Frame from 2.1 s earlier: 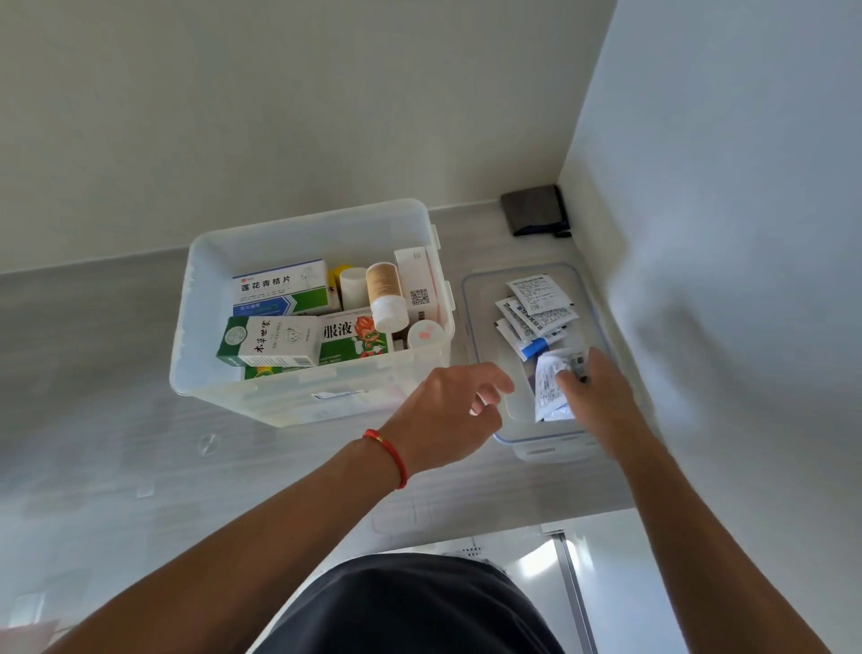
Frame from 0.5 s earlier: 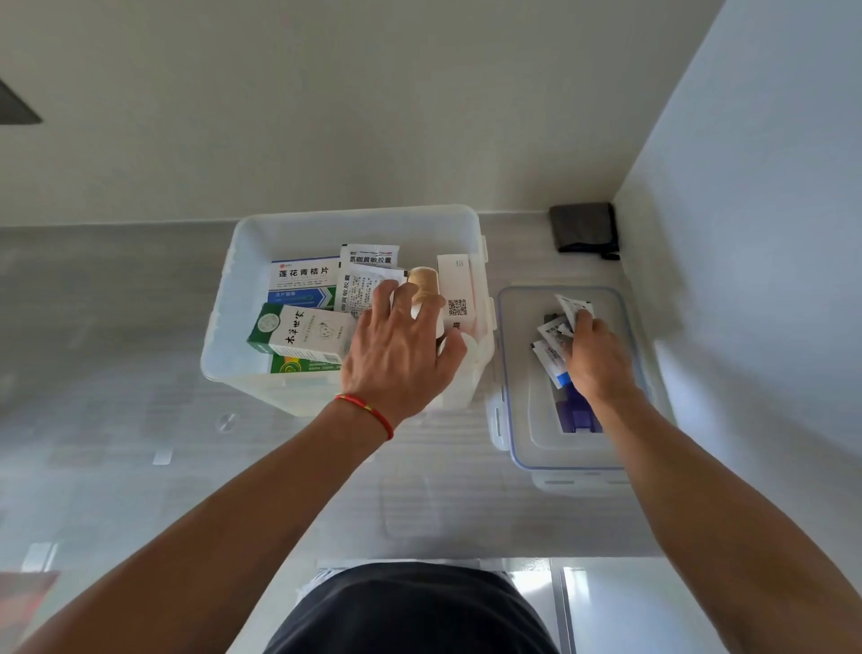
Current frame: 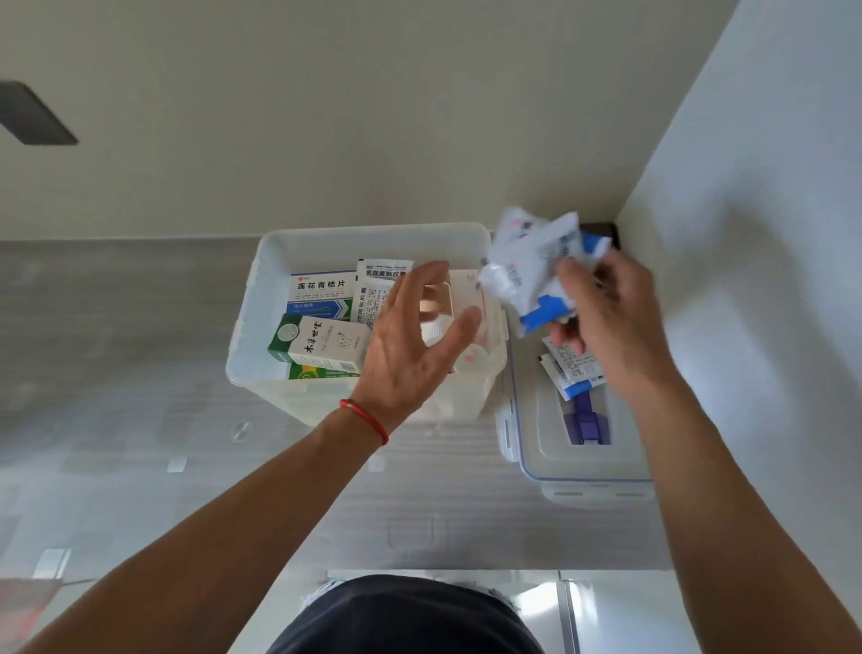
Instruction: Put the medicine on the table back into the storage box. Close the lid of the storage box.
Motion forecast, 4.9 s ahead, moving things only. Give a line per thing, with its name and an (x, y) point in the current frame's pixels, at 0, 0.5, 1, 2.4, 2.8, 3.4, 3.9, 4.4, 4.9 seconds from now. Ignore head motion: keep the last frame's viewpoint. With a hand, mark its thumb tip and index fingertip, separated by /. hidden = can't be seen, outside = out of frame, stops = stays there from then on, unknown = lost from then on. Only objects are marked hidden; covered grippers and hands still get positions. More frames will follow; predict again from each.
white and blue medicine sachets: (541, 267) (371, 303) (389, 320) (389, 320) (389, 320) (389, 320) hidden hidden hidden
white and blue medicine sachets: (572, 368) (572, 368) (563, 355) (358, 279) (357, 276) (357, 276) hidden hidden hidden
clear lid with purple handle: (579, 392) (579, 392) (579, 392) (579, 392) (578, 390) (599, 330) (359, 291) (355, 294) (366, 302)
left hand: (474, 308)/(451, 274) (348, 324)/(347, 302) (353, 327)/(366, 320) (390, 330)/(377, 300) (381, 330)/(370, 301) (382, 323)/(366, 291) (248, 260)/(249, 275) (242, 284)/(239, 277) (253, 278)/(242, 282)
right hand: (559, 261)/(551, 271) (551, 296)/(540, 291) (561, 387)/(575, 358) (579, 384)/(588, 373) (582, 388)/(591, 388) (659, 329)/(648, 312) (402, 263)/(375, 241) (478, 265)/(501, 245) (494, 279)/(505, 272)

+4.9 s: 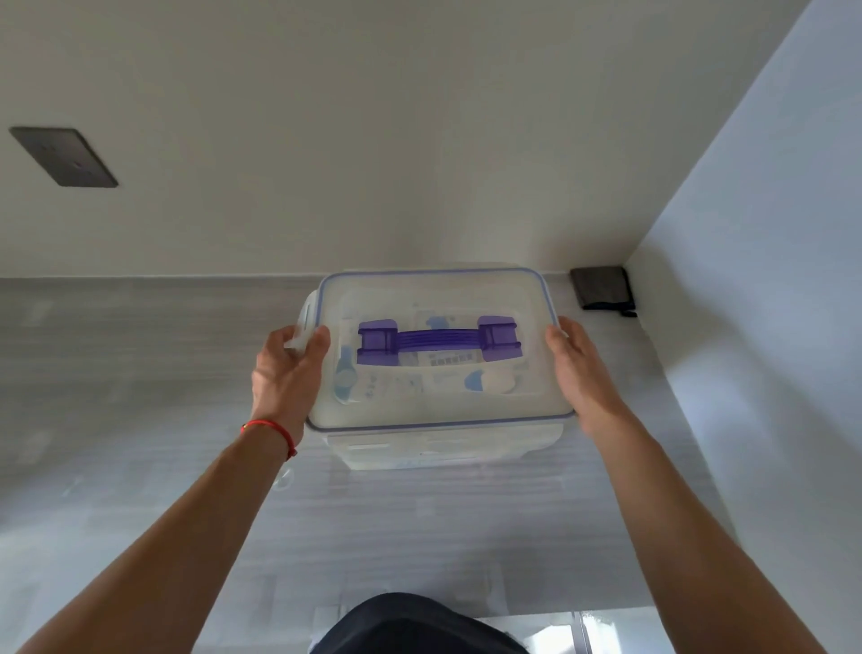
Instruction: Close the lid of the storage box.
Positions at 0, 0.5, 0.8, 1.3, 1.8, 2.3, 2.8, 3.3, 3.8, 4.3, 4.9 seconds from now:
left hand: (323, 326)/(301, 328) (320, 325)/(312, 327) (317, 324)/(292, 321) (310, 320)/(284, 310) (307, 325)/(280, 312) (309, 327)/(279, 316) (306, 330)/(277, 317) (312, 329)/(283, 320) (310, 322)/(279, 320) (313, 324)/(300, 324) (307, 328)/(318, 344)
right hand: (551, 326)/(554, 318) (552, 321)/(554, 314) (552, 319)/(551, 313) (552, 317)/(559, 307) (549, 326)/(552, 324) (550, 330)/(552, 328) (546, 323)/(550, 321) (552, 326)/(550, 319) (553, 323)/(550, 316) (559, 326)/(552, 357) (558, 325)/(562, 307)

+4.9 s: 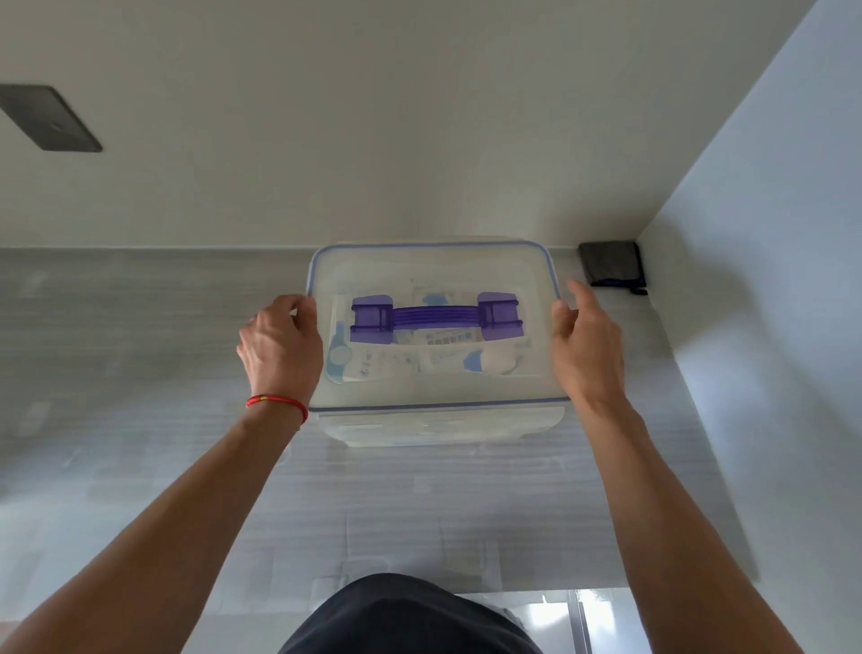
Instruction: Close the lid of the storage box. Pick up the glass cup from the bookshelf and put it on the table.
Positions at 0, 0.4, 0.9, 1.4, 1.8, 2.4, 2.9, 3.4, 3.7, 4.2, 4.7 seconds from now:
clear lid with purple handle: (435, 324) (437, 328) (435, 335) (430, 329) (435, 323) (436, 325) (443, 257) (439, 247) (444, 232) stops
translucent plastic storage box: (436, 367) (436, 367) (436, 367) (436, 367) (436, 367) (438, 367) (441, 310) (430, 300) (443, 300) stops
left hand: (298, 303)/(311, 320) (384, 242)/(379, 256) (393, 237)/(384, 258) (408, 248)/(413, 241) (399, 435)/(393, 334) (410, 420)/(398, 336) (419, 334)/(413, 257) (424, 328)/(416, 258) (468, 301)/(476, 250) unknown
right hand: (563, 303)/(569, 283) (477, 241)/(484, 254) (465, 240)/(465, 248) (418, 308)/(436, 255) (484, 434)/(487, 333) (460, 419)/(483, 337) (473, 330)/(487, 262) (484, 323)/(488, 255) (519, 309)/(512, 258) outside unknown

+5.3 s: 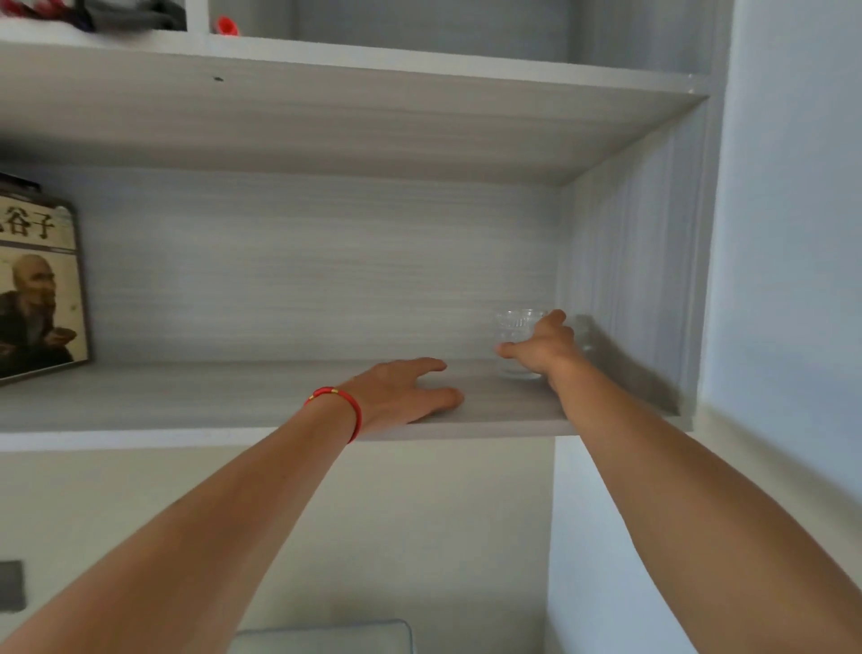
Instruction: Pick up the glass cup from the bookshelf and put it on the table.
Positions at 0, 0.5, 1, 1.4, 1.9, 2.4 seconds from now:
ribbed clear glass cup: (521, 342) (434, 340) outside outside outside outside
left hand: (462, 391)/(449, 362) (422, 321)/(421, 315) outside unknown
right hand: (493, 347)/(555, 317) (402, 351)/(417, 316) outside unknown

